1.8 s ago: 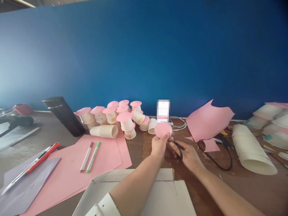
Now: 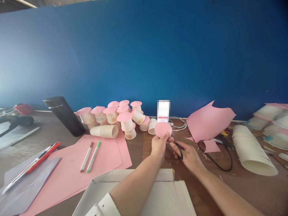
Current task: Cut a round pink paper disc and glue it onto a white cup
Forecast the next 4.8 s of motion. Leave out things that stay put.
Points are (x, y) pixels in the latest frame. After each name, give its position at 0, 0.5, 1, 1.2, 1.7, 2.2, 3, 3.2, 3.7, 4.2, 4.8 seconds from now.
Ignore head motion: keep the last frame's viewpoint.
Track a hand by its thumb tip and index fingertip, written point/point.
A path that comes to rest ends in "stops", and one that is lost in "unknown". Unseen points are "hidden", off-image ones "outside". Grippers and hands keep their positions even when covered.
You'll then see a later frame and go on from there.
pink paper disc: (163, 130) (163, 130) (162, 131) (162, 131) (163, 131) (163, 131) (163, 129) (167, 131) (172, 135) (169, 138) (169, 136)
black-handled scissors: (176, 143) (175, 143) (175, 144) (175, 144) (175, 144) (176, 144) (180, 140) (186, 138) (188, 137) (183, 139) (183, 139)
left hand: (169, 133)/(169, 136) (168, 133)/(169, 135) (168, 132)/(168, 135) (169, 133)/(168, 135) (169, 133)/(169, 135) (169, 133)/(169, 135) (169, 131)/(168, 132) (173, 134)/(172, 133) (177, 137)/(176, 136) (169, 133)/(169, 131) (170, 133)/(170, 132)
right hand: (170, 143)/(167, 142) (171, 143)/(167, 142) (170, 144)/(167, 143) (170, 143)/(167, 142) (171, 143)/(167, 142) (171, 143)/(167, 142) (173, 141)/(172, 137) (176, 139)/(178, 131) (179, 138)/(180, 130) (175, 141)/(175, 133) (176, 140)/(175, 134)

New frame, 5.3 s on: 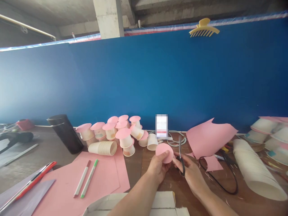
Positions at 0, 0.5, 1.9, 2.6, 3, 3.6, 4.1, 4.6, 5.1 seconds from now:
pink paper disc: (165, 153) (161, 150) (163, 151) (163, 150) (164, 149) stops
left hand: (168, 151)/(167, 150) (163, 148)/(161, 147) (166, 150)/(165, 147) stops
right hand: (174, 160)/(173, 153) (173, 158)/(170, 157) (173, 160)/(170, 159) stops

